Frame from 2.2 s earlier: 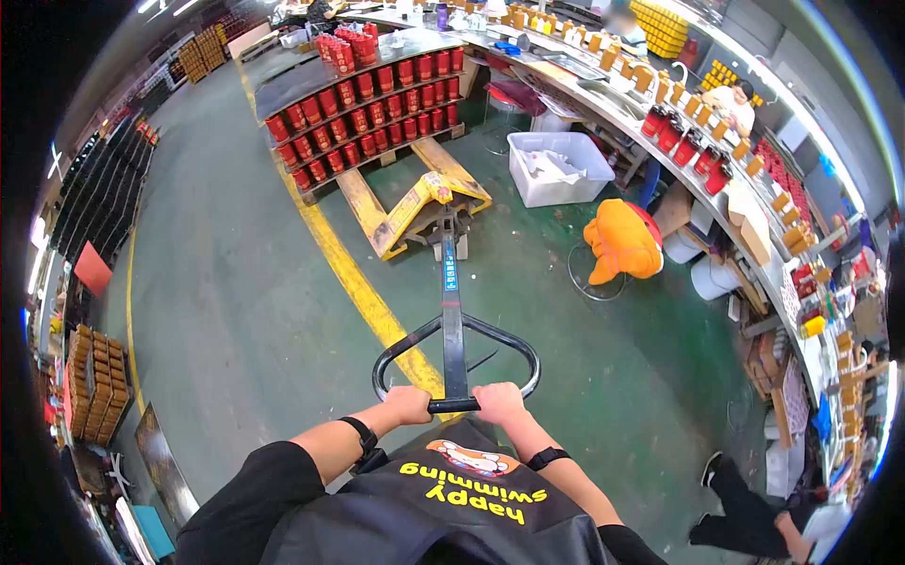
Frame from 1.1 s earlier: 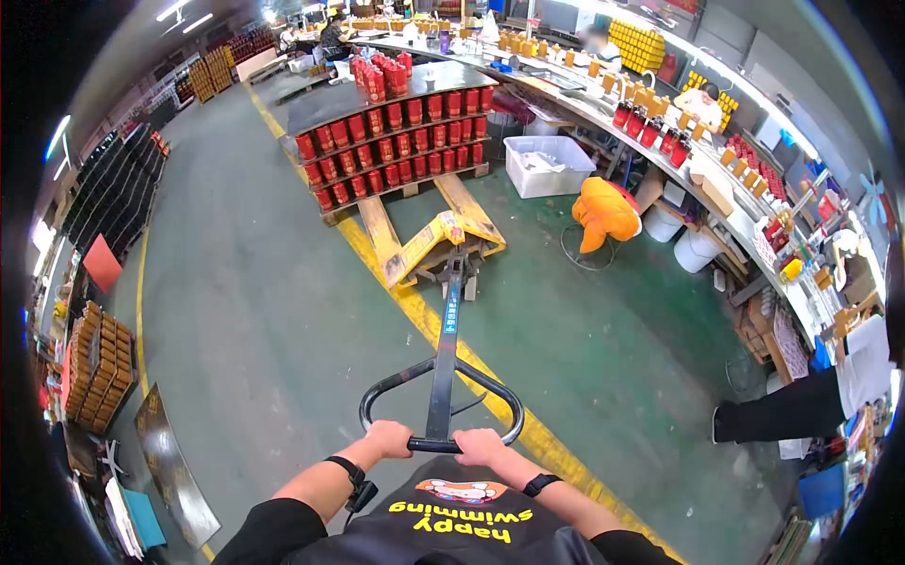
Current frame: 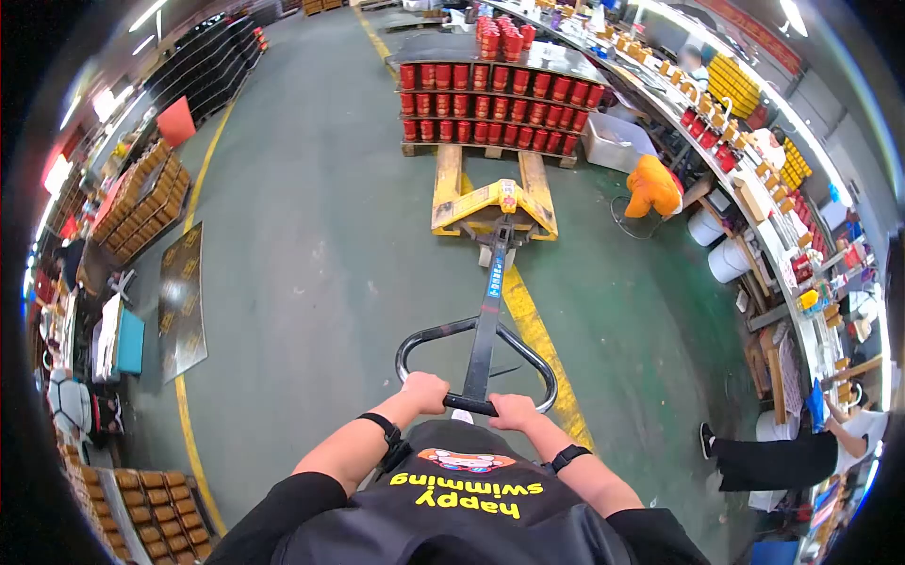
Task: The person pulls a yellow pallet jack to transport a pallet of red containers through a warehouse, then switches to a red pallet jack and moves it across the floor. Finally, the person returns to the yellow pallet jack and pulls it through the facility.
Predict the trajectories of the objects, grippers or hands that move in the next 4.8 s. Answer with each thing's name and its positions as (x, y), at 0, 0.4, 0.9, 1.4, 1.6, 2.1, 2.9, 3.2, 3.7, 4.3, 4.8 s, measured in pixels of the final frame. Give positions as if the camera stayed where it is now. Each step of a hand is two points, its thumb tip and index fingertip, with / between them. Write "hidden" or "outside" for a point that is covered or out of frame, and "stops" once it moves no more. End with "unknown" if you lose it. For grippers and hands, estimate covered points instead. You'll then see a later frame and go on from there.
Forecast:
yellow pallet jack: (503, 206) (490, 266) (498, 361) (495, 464) (487, 508) outside outside outside hidden hidden hidden
pallet of red containers: (495, 99) (485, 146) (515, 236) (524, 376) (504, 450) outside hidden hidden hidden hidden hidden
left hand: (436, 407)/(435, 400) (426, 462)/(426, 455) (424, 536)/(424, 527) outside outside outside outside outside unknown
right hand: (493, 423)/(495, 407) (483, 475)/(486, 461) (480, 543)/(481, 528) outside outside outside outside outside unknown

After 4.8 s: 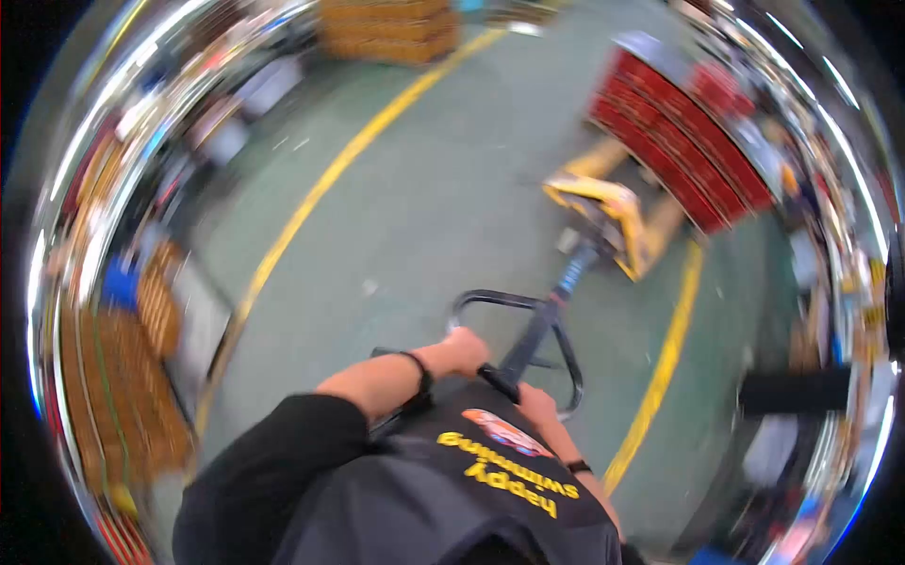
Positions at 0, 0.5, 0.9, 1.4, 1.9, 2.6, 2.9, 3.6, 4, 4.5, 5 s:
yellow pallet jack: (614, 215) (441, 292) (336, 435) (273, 522) outside hidden hidden hidden hidden hidden hidden
pallet of red containers: (682, 134) (513, 149) (355, 273) (214, 494) hidden hidden hidden hidden hidden hidden hidden
left hand: (467, 372)/(467, 364) (361, 481)/(365, 472) (293, 564)/(295, 557) outside outside unknown
right hand: (510, 405)/(520, 394) (422, 508)/(440, 498) outside outside outside unknown

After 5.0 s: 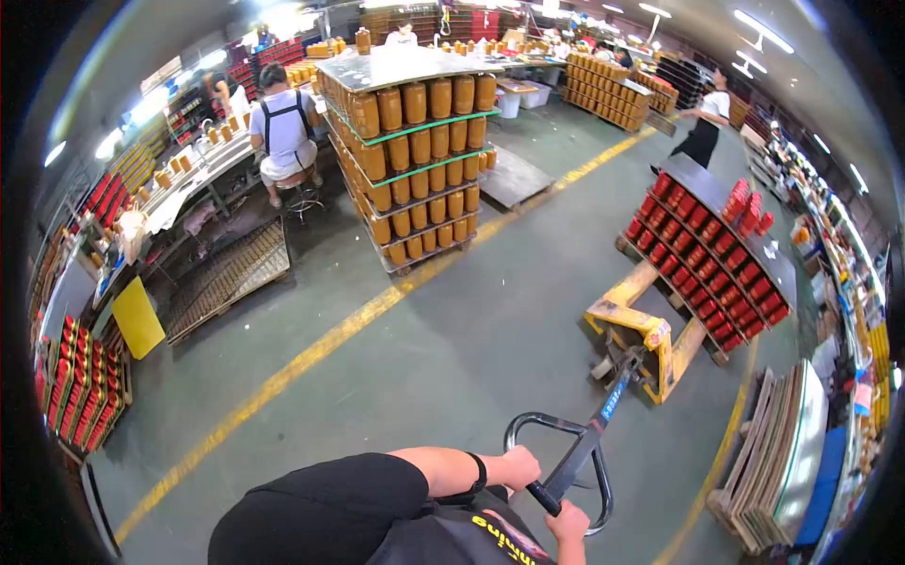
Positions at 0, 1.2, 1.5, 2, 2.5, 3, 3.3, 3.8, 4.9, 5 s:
yellow pallet jack: (651, 339) (480, 524) (425, 554) outside outside outside outside outside hidden hidden
pallet of red containers: (713, 257) (588, 460) (496, 516) outside outside hidden hidden hidden hidden hidden
left hand: (517, 481)/(519, 479) outside outside outside outside outside outside outside unknown
right hand: (547, 516)/(559, 510) outside outside outside outside outside unknown

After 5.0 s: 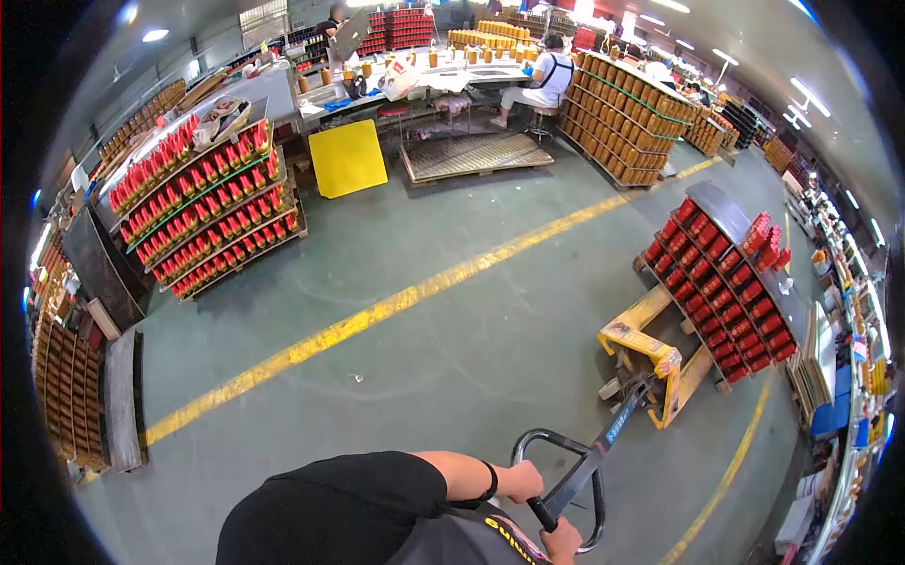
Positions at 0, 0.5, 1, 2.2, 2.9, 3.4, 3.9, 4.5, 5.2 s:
yellow pallet jack: (662, 362) (632, 422) (572, 494) outside (142, 525) (127, 500) (119, 490) hidden hidden
pallet of red containers: (721, 285) (724, 323) (724, 381) outside (96, 492) (80, 449) (87, 454) hidden hidden
left hand: (517, 494)/(519, 492) (436, 546)/(440, 542) outside outside (137, 532)/(139, 531) (125, 529)/(127, 530) (121, 522)/(123, 521) unknown
right hand: (539, 533)/(555, 528) outside outside outside outside outside (136, 555)/(142, 558) unknown

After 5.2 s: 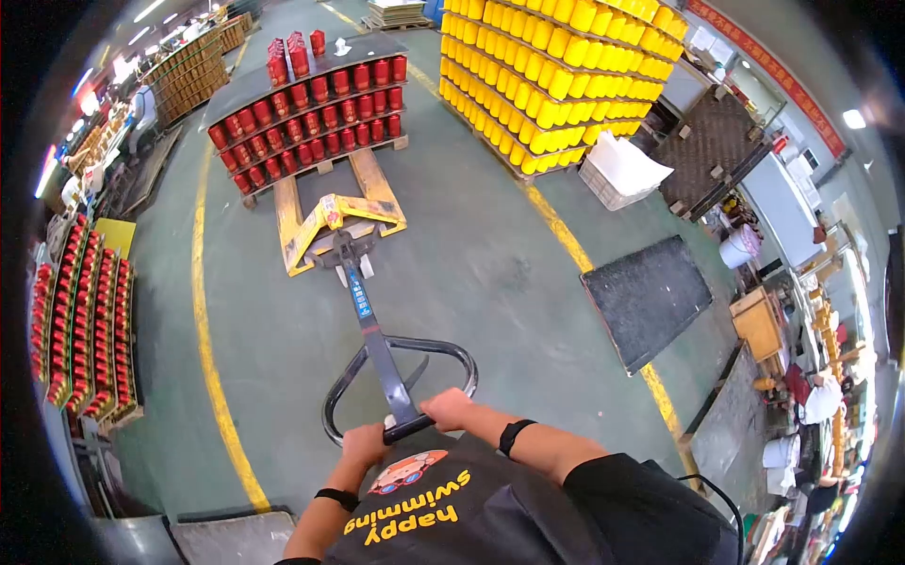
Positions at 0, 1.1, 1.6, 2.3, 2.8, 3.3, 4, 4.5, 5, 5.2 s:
yellow pallet jack: (335, 220) (468, 496) outside outside outside outside outside outside hidden hidden
pallet of red containers: (311, 120) (413, 411) outside outside outside hidden hidden hidden hidden hidden
left hand: (391, 445)/(380, 437) outside outside outside outside outside outside outside unknown
right hand: (439, 423)/(434, 416) outside outside outside outside outside outside outside outside outside

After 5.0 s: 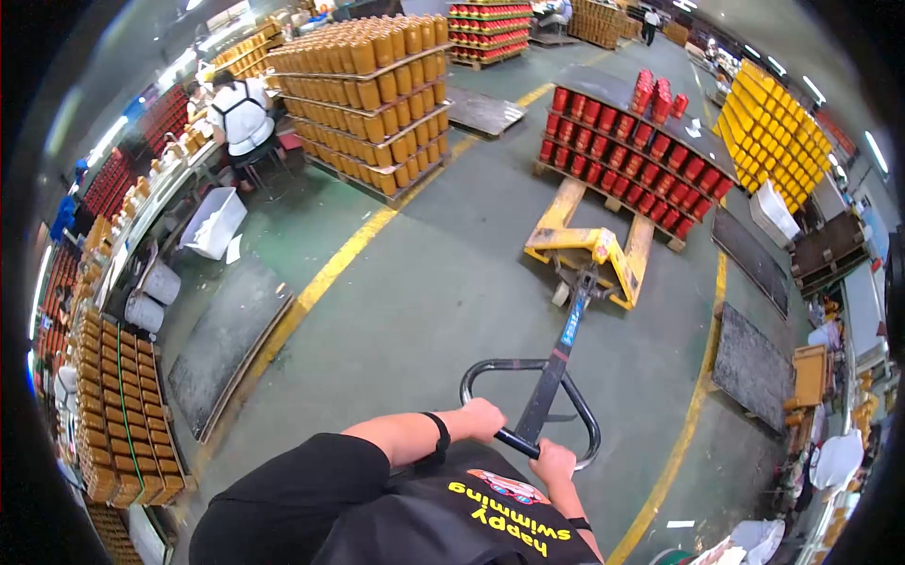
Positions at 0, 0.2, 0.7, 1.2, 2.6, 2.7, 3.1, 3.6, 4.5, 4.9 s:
yellow pallet jack: (598, 254) (585, 288) (522, 384) (459, 507) outside outside outside outside hidden hidden
pallet of red containers: (633, 155) (626, 176) (573, 261) (513, 448) outside outside outside hidden hidden hidden
left hand: (486, 437)/(488, 430) (462, 475)/(464, 467) (408, 547)/(412, 541) outside outside outside outside outside unknown
right hand: (533, 459)/(542, 453) (509, 497)/(519, 490) (454, 564)/(465, 559) outside outside outside outside outside unknown

